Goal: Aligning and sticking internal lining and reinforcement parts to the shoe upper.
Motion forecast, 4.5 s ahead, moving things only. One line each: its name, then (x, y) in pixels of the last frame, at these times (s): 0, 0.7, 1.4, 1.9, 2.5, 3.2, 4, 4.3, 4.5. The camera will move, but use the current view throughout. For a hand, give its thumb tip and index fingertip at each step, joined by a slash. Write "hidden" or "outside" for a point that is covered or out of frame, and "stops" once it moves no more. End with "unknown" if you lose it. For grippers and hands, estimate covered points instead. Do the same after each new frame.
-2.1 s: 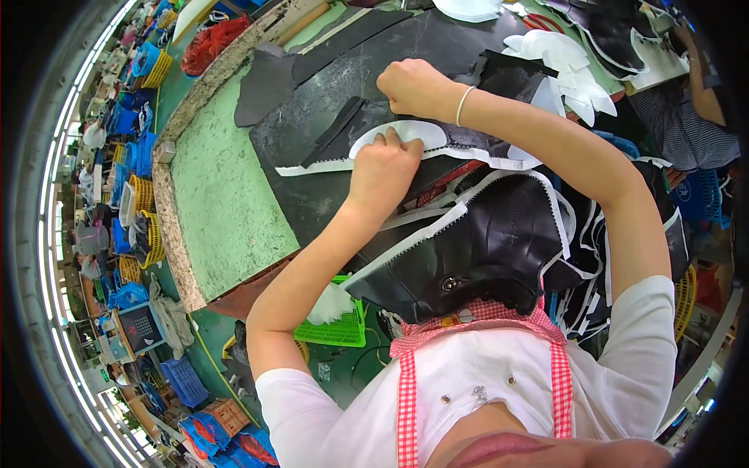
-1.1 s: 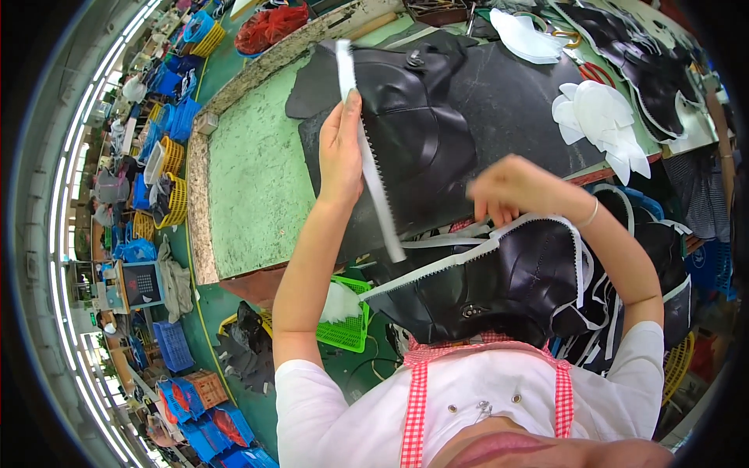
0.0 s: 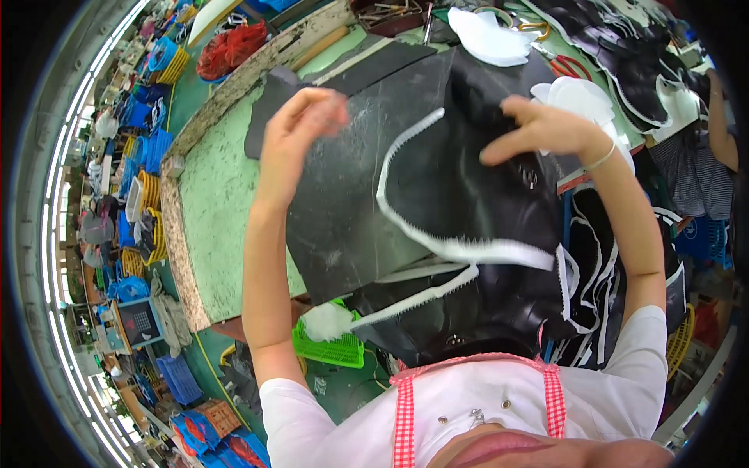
black leather shoe upper with white trim: (486, 187) (488, 219) (483, 229) (498, 260) (466, 282) (463, 279) (472, 290) (466, 306) (472, 311)
black fur-backed lining: (322, 80) (322, 80) (313, 90) (394, 178) (391, 183) (416, 187) (416, 215) (411, 228) (425, 238)
left hand: (329, 118)/(350, 122) (437, 155)/(431, 140) (327, 98)/(333, 77) (352, 155)/(344, 128) (355, 161)/(360, 156) (367, 183)/(400, 178) (346, 217)/(340, 213) (344, 232)/(325, 225) (400, 255)/(371, 249)
right hand: (491, 156)/(483, 130) (454, 143)/(453, 118) (483, 159)/(479, 150) (490, 220)/(488, 210) (416, 215)/(427, 196) (427, 195)/(444, 176) (459, 232)/(499, 208) (456, 233)/(490, 215) (464, 256)/(487, 221)

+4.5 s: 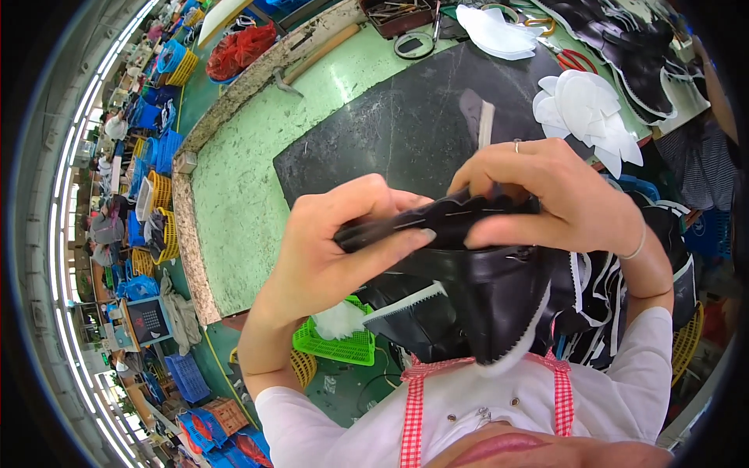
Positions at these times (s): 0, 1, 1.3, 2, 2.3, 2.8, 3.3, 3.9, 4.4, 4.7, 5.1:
black leather shoe upper with white trim: (491, 290) (478, 312) (486, 336) (473, 327) (473, 326) (467, 304) (461, 298) (455, 306) (456, 304) (458, 302) (463, 298)
black fur-backed lining: (445, 211) (454, 253) (454, 274) (472, 259) (496, 241) (490, 234) (489, 235) (481, 248) (482, 243) (483, 239) (488, 227)
left hand: (418, 235)/(389, 229) (435, 283)/(434, 260) (417, 309)/(410, 284) (421, 301)/(432, 272) (459, 290)/(440, 264) (462, 273)/(428, 262) (455, 261)/(442, 254) (454, 264)/(468, 245) (447, 265)/(463, 245) (453, 264)/(465, 239) (469, 254)/(455, 247)
right hand: (481, 235)/(503, 200) (506, 270)/(527, 245) (503, 290)/(522, 262) (534, 270)/(552, 236) (522, 262)/(546, 234) (530, 246)/(531, 223) (518, 247)/(529, 228) (510, 253)/(511, 239) (513, 241)/(522, 228) (508, 244)/(523, 235) (530, 225)/(544, 209)

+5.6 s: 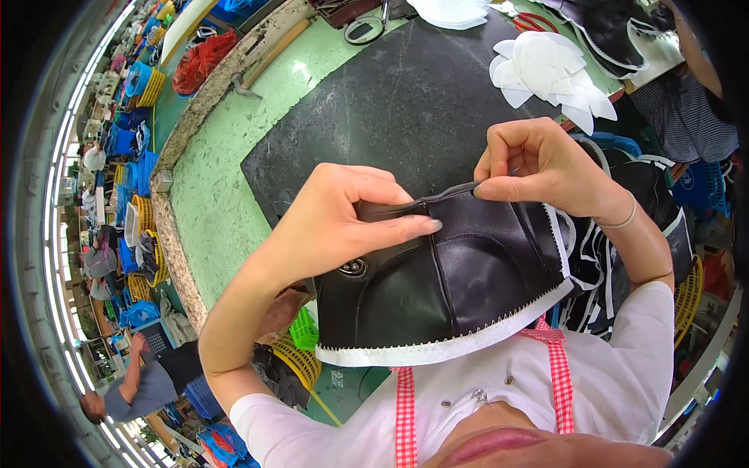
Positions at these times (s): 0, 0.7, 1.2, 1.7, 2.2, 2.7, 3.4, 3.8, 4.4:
black leather shoe upper with white trim: (435, 275) (433, 274) (422, 249) outside (340, 206) (414, 214) stops
black fur-backed lining: (439, 197) (442, 188) (426, 158) (406, 121) (390, 94) (354, 199) (364, 182) (359, 181) (366, 185)
left hand: (419, 223)/(407, 222) (409, 214)/(405, 213) (401, 205)/(376, 207) (316, 14)/(308, 5) (294, 174)/(305, 177) (298, 224)/(300, 206) (333, 161)/(320, 131) (325, 155)/(304, 111) (412, 248)/(411, 194)
right hand: (484, 192)/(507, 186) (476, 204)/(490, 196) (476, 144)/(494, 136) (406, 20)/outside (396, 160)/(387, 136) (427, 122)/(424, 96) (430, 171)/(420, 144) (399, 116)/(409, 108) (399, 126)/(398, 104)

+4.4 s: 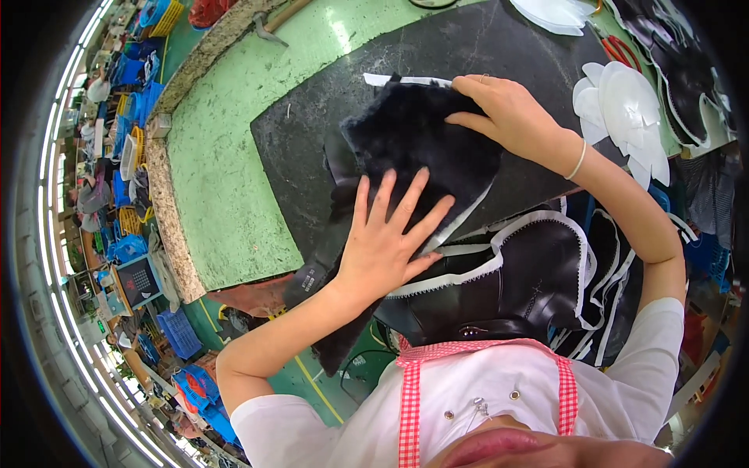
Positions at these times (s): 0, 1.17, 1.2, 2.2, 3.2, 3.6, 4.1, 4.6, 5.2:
black leather shoe upper with white trim: (451, 228) (451, 228) (451, 228) (446, 179) (428, 180) (424, 163) (407, 159) (381, 128) (474, 240)
black fur-backed lining: (398, 175) (389, 208) (389, 210) (445, 218) (434, 129) (430, 109) hidden hidden hidden
left hand: (434, 257)/(449, 201) (360, 160)/(341, 121) (359, 163)/(337, 122) (364, 199)/(376, 133) (332, 192)/(369, 152) (310, 169)/(354, 143) (245, 185)/(265, 151) (352, 170)/(338, 123) (383, 216)/(392, 138)
right hand: (455, 120)/(460, 93) (407, 191)/(373, 155) (402, 179)/(372, 138) (525, 191)/(501, 167) (491, 177)/(470, 151) (483, 173)/(473, 125) (550, 138)/(541, 116) (454, 197)/(458, 94) (435, 232)/(483, 184)

